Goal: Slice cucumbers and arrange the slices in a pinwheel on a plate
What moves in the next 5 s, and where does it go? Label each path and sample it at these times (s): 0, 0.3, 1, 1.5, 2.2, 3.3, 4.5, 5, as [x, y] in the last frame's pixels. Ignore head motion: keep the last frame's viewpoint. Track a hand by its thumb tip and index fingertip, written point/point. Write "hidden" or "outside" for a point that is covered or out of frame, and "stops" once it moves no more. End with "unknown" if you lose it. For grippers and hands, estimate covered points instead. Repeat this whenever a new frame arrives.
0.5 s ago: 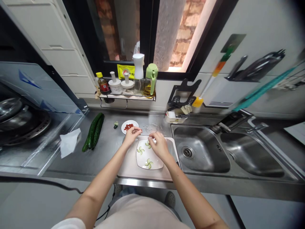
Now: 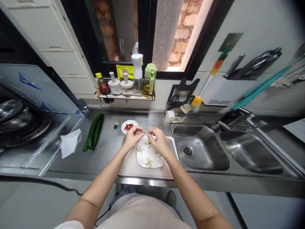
red goji berry: [144, 132] [146, 134] [150, 137] [158, 143] [159, 151] stops
left hand: [145, 133]/[142, 130] [147, 135]/[145, 132] [149, 138]/[148, 135] [153, 147]/[154, 146] [155, 153]/[157, 152] stops
right hand: [149, 134]/[147, 135] [148, 135]/[148, 136] [154, 137]/[153, 139] [160, 143]/[159, 144] [161, 150]/[161, 151] stops

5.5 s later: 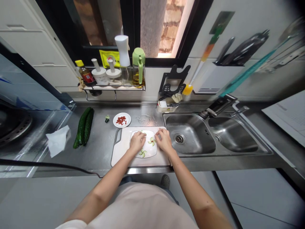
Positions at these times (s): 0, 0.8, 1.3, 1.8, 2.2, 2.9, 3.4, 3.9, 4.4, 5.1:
red goji berry: hidden hidden hidden hidden hidden [135, 126] [143, 136] [143, 140] [143, 141] [142, 149]
left hand: [144, 137]/[146, 136] [117, 126]/[118, 124] [121, 124]/[123, 123] [122, 123]/[124, 123] [124, 122]/[125, 122] [135, 126]/[136, 127] [142, 137]/[143, 137] [143, 139]/[143, 140] [141, 139]/[142, 138] [140, 148]/[141, 147]
right hand: [156, 136]/[155, 135] [154, 142]/[153, 143] [153, 145]/[153, 146] [153, 145]/[153, 147] [153, 145]/[153, 147] [148, 139]/[147, 141] [146, 137]/[144, 139] [145, 140]/[144, 141] [145, 140]/[145, 142] [145, 148]/[145, 151]

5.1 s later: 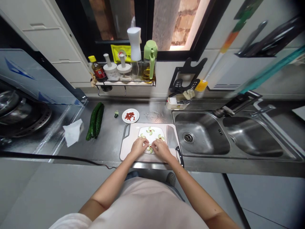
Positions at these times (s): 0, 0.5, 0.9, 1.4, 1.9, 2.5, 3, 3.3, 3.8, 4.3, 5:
left hand: [148, 144]/[149, 143] [148, 146]/[149, 146] [149, 147]/[149, 147] [150, 147]/[149, 147] [149, 147]/[149, 147] [149, 147]/[150, 147] [139, 133]/[139, 133] [130, 124]/[131, 124] [130, 121]/[130, 120] [130, 120]/[131, 121] [140, 126]/[140, 127]
right hand: [153, 145]/[153, 147] [153, 146]/[153, 148] [152, 146]/[153, 148] [152, 147]/[153, 148] [152, 146]/[153, 148] [152, 146]/[153, 148] [161, 144]/[160, 146] [160, 145]/[159, 146] [163, 146]/[162, 148] [163, 147]/[163, 149] [157, 137]/[156, 139]

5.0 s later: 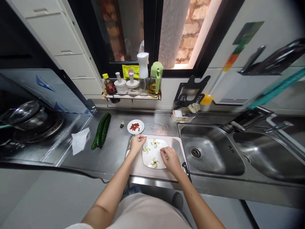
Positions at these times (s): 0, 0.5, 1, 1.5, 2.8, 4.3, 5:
red goji berry: [146, 138] [152, 143] [152, 144] [152, 144] [146, 148] stops
left hand: [145, 138]/[145, 139] [151, 144]/[151, 145] [151, 146]/[151, 147] [150, 144]/[150, 144] [143, 147]/[143, 147] stops
right hand: [162, 151]/[160, 153] [155, 143]/[153, 143] [153, 144]/[153, 145] [154, 144]/[153, 145] [150, 148]/[149, 149] stops

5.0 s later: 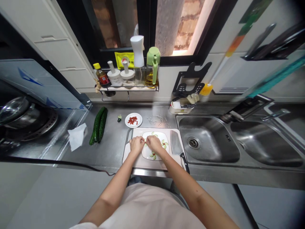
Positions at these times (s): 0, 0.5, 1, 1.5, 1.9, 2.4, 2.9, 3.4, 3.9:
left hand: [143, 141]/[144, 141] [143, 141]/[143, 141] [144, 141]/[144, 141] [142, 140]/[143, 140] [136, 141]/[136, 140] [136, 145]/[136, 144] [142, 148]/[142, 146] [145, 149]/[142, 145] [142, 148]/[139, 143]
right hand: [147, 141]/[147, 142] [148, 140]/[148, 141] [147, 141]/[147, 142] [150, 140]/[149, 141] [170, 142]/[169, 144] [170, 156]/[169, 154] [166, 153]/[167, 150] [167, 151]/[167, 149] [167, 149]/[169, 147]

